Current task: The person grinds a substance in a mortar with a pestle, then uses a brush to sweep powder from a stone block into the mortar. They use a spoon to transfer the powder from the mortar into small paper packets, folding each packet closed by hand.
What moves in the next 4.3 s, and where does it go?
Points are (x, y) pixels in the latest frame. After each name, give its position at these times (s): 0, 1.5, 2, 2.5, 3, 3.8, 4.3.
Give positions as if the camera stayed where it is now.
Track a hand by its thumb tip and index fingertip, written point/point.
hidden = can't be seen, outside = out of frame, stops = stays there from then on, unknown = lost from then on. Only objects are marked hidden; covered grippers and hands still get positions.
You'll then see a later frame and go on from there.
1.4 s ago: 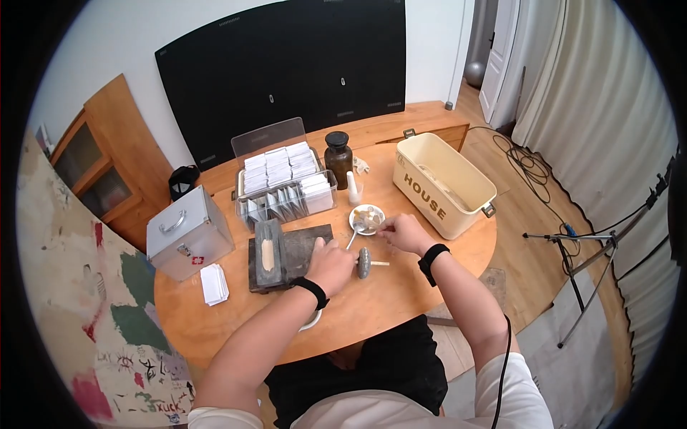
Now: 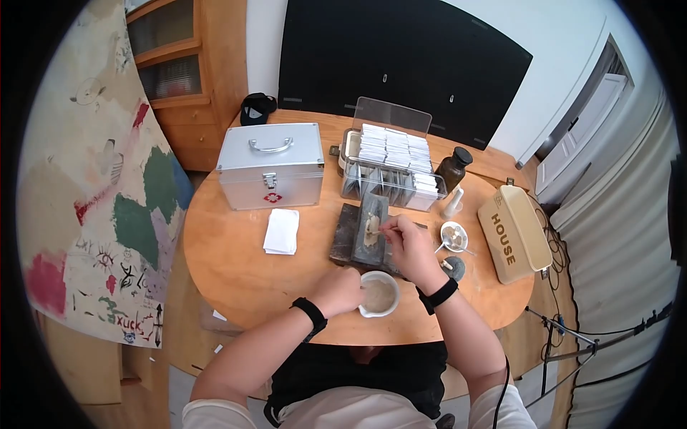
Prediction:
small wooden-handled brush: (379, 228) (390, 217) (393, 215) (392, 225) (393, 236) (386, 225) (387, 224)
left hand: (362, 290)/(353, 289) (368, 202)/(360, 196) (375, 211)/(363, 208) (366, 199)/(365, 198) (358, 199)/(350, 200) (344, 227)/(338, 234) (363, 209)/(374, 199)
right hand: (390, 229)/(389, 226) (397, 217)/(394, 212) (399, 208)/(398, 204) (399, 217)/(395, 214) (404, 228)/(401, 225) (391, 216)/(389, 212) (395, 218)/(393, 212)

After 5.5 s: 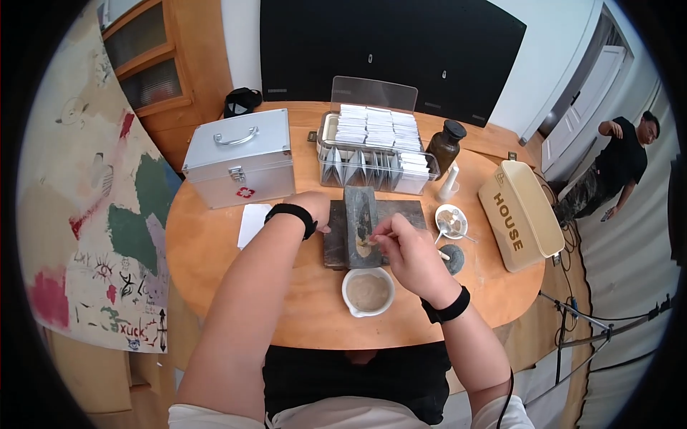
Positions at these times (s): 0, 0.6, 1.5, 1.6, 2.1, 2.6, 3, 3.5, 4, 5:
small wooden-handled brush: (371, 240) (379, 251) (391, 251) (390, 256) (390, 265) (375, 273) (380, 267) (361, 216) (356, 212) (367, 217)
right hand: (383, 238)/(383, 232) (390, 249)/(391, 243) (401, 263)/(400, 254) (400, 267)/(398, 258) (402, 277)/(400, 267) (390, 285)/(385, 277) (392, 276)/(389, 268) (368, 211)/(366, 200) (368, 206)/(360, 193) (374, 216)/(367, 200)

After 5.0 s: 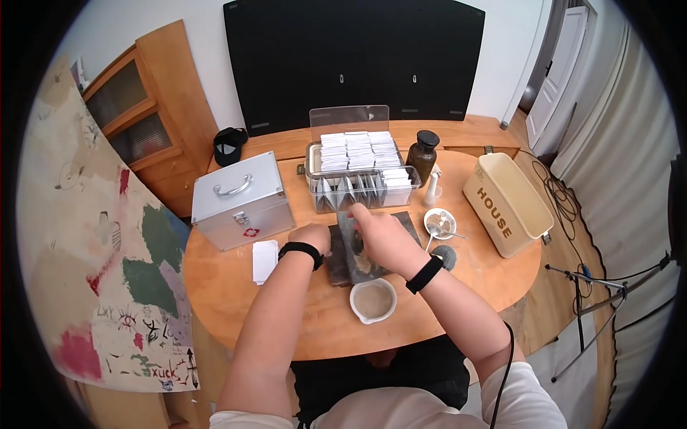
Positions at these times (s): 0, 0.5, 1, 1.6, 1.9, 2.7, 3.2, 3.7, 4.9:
small wooden-handled brush: (359, 238) (358, 250) (371, 257) (361, 249) (363, 255) (371, 265) (376, 269) (370, 268) (360, 248)
right hand: (364, 236)/(356, 223) (362, 248)/(360, 239) (371, 248)/(373, 241) (362, 241)/(364, 236) (365, 247)/(368, 243) (377, 258)/(379, 251) (389, 268)/(387, 263) (382, 271)/(381, 266) (365, 247)/(366, 240)

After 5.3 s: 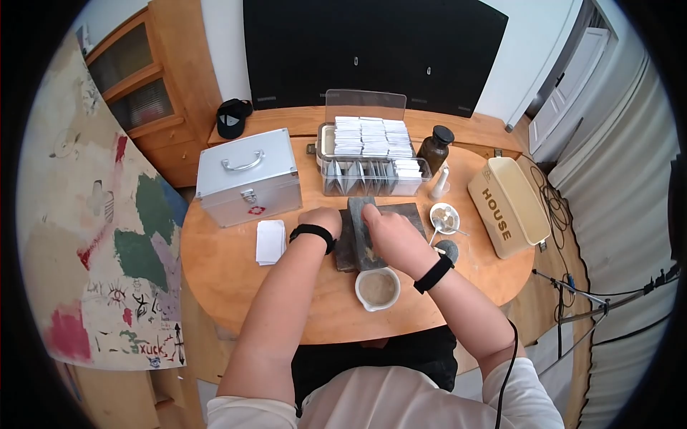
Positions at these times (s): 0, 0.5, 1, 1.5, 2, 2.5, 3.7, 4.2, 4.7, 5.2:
small wooden-handled brush: (365, 227) (373, 226) (368, 239) (373, 218) (376, 217) (367, 225) (376, 244) (387, 240) (385, 250) (387, 254)
right hand: (371, 226)/(372, 218) (381, 229)/(379, 222) (373, 229)/(370, 226) (379, 211)/(377, 209) (382, 211)/(380, 196) (369, 220)/(370, 210) (380, 235)/(383, 231) (390, 231)/(393, 227) (392, 237)/(392, 232) (397, 243)/(398, 237)

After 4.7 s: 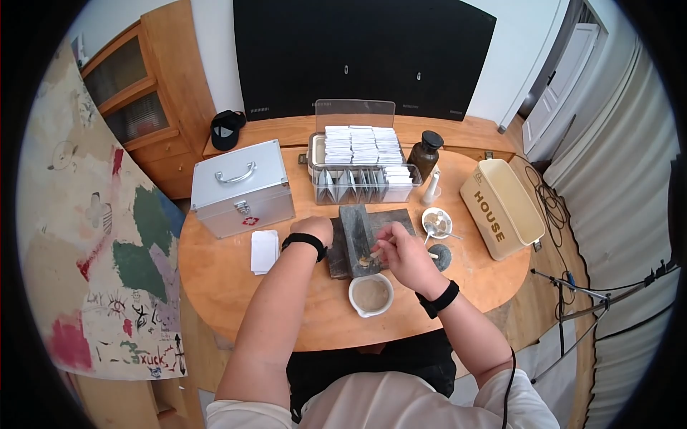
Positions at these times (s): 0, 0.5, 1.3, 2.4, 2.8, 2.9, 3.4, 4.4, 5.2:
small wooden-handled brush: (376, 256) (377, 260) (376, 258) (380, 272) (382, 269) (382, 275) (388, 269) (363, 250) (377, 268)
right hand: (382, 243)/(382, 238) (386, 249)/(388, 243) (383, 249)/(383, 243) (389, 274)/(388, 268) (390, 275)/(388, 269) (390, 280)/(389, 274) (397, 273)/(397, 267) (370, 250)/(372, 244) (385, 266)/(388, 259)

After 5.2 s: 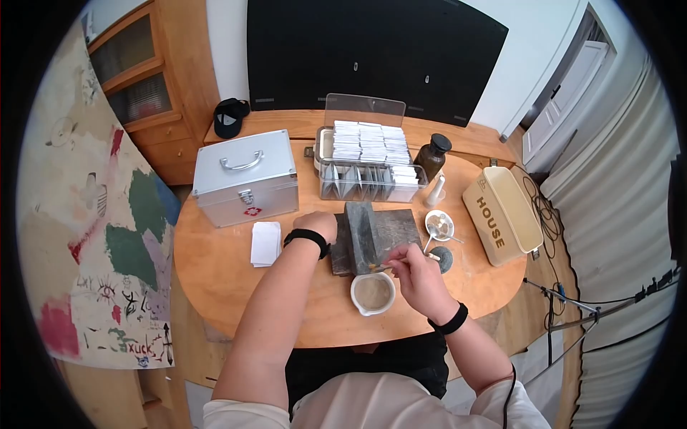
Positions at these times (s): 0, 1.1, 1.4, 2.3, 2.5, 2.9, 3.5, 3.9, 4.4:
small wooden-handled brush: (385, 266) (403, 293) stops
white ceramic mortar: (372, 294) (372, 294) (372, 294) (372, 294) (372, 294) (372, 294) (372, 294) (370, 293) (326, 301)
left hand: (332, 242)/(323, 234) (317, 253)/(320, 218) (320, 251)/(322, 214) (324, 251)/(327, 216) (327, 251)/(327, 218) (327, 250)/(325, 225) (293, 259)/(296, 238) (347, 291)/(342, 285) (298, 280)/(288, 275)
right hand: (393, 265)/(396, 258) (442, 373)/(442, 371) outside outside outside (500, 400)/(506, 403) (455, 290)/(456, 272) (391, 303)/(385, 296) (354, 304)/(351, 297)

